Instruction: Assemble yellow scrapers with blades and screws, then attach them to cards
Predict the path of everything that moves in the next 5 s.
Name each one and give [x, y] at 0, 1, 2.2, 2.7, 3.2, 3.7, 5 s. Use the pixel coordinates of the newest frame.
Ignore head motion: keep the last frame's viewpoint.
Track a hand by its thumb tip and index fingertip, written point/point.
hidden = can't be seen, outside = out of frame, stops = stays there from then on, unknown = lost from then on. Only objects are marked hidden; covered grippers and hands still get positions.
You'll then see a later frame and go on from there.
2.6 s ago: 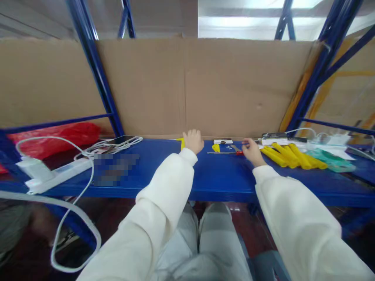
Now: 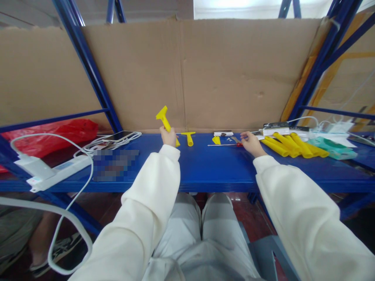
yellow T-shaped scraper handle: [168, 126] [188, 138] [195, 148] stops
metal scraper blade: [236, 140] [236, 140] [235, 139] [235, 139] [219, 131] [208, 144] [206, 144]
left hand: [171, 128]/[167, 124] [195, 139]/[192, 139] [201, 152]/[199, 146] [201, 152]/[199, 146] [201, 153]/[199, 147] [201, 152]/[199, 146] [204, 149]/[200, 145]
right hand: [241, 140]/[239, 136] [239, 139]/[236, 136] [232, 139]/[240, 140] [236, 143]/[239, 141] [220, 133]/[222, 135] [205, 147]/[214, 148] [204, 145]/[210, 149]

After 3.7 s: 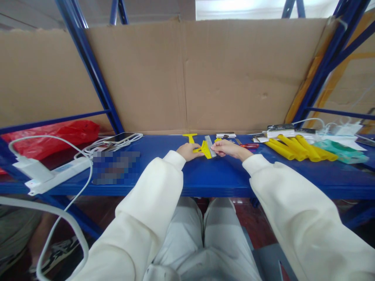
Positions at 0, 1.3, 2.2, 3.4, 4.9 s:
yellow T-shaped scraper handle: [197, 151] [199, 150] [201, 149] [205, 151] [203, 152]
metal scraper blade: [210, 146] [209, 146] [210, 145] [219, 151] [216, 150]
left hand: [203, 154]/[201, 148] [206, 151]/[202, 147] [206, 151]/[208, 144] [212, 153]/[218, 147] [210, 154]/[214, 151]
right hand: [208, 149]/[216, 150] [207, 147]/[213, 151] [207, 150]/[215, 149] [211, 141]/[217, 144] [218, 143]/[223, 142]

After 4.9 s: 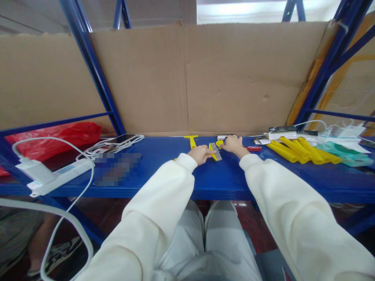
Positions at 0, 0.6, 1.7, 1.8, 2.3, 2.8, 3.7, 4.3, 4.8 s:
yellow plastic clamp plate: [220, 144] [220, 143] [223, 142] [222, 142] [214, 146] [211, 149] [213, 151] [216, 155] [216, 155]
left hand: [211, 156]/[215, 153] [210, 156]/[214, 152] [208, 155]/[212, 150] [208, 155]/[212, 150] [208, 155]/[208, 139] [208, 155]/[207, 139] [208, 155]/[211, 149] [211, 158]/[215, 154] [211, 158]/[215, 155]
right hand: [220, 145]/[224, 144] [224, 145]/[226, 143] [222, 142]/[222, 140] [220, 143]/[221, 140] [210, 144]/[217, 146] [209, 148]/[214, 149] [218, 142]/[220, 134] [240, 145]/[231, 145] [235, 145]/[229, 145]

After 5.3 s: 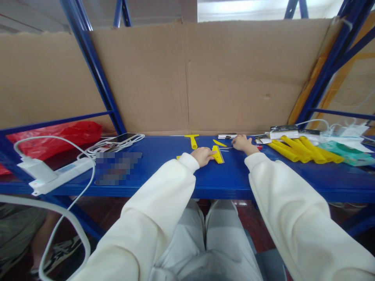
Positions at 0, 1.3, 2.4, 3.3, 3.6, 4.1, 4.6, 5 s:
small silver screw: [233, 143] [231, 140] [216, 146] [215, 147] stops
right hand: [234, 144]/[230, 145] [233, 144]/[230, 146] [216, 145]/[215, 147] [213, 146]/[214, 148] [214, 147]/[214, 149] stops

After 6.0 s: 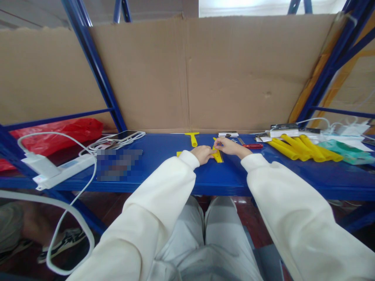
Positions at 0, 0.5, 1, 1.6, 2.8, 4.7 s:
yellow plastic clamp plate: [218, 155] [218, 156] [218, 155] [218, 154] [215, 148] hidden
left hand: [212, 157]/[216, 154] [212, 156]/[216, 155] [212, 156]/[216, 155] [212, 154]/[216, 152] [209, 152]/[213, 143] unknown
right hand: [216, 146]/[215, 148] [216, 146]/[214, 149] [216, 146]/[215, 146] [215, 143]/[215, 141] [212, 149]/[212, 148] [238, 142]/[236, 143]

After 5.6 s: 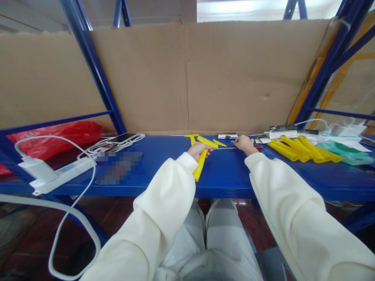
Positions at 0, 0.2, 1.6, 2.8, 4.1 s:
small silver screw: [234, 143] [234, 143] [230, 139] [213, 145] [213, 144]
right hand: [236, 143]/[234, 144] [235, 143]/[233, 144] [230, 139]/[229, 141] [213, 146]/[213, 148] [212, 146]/[213, 144]

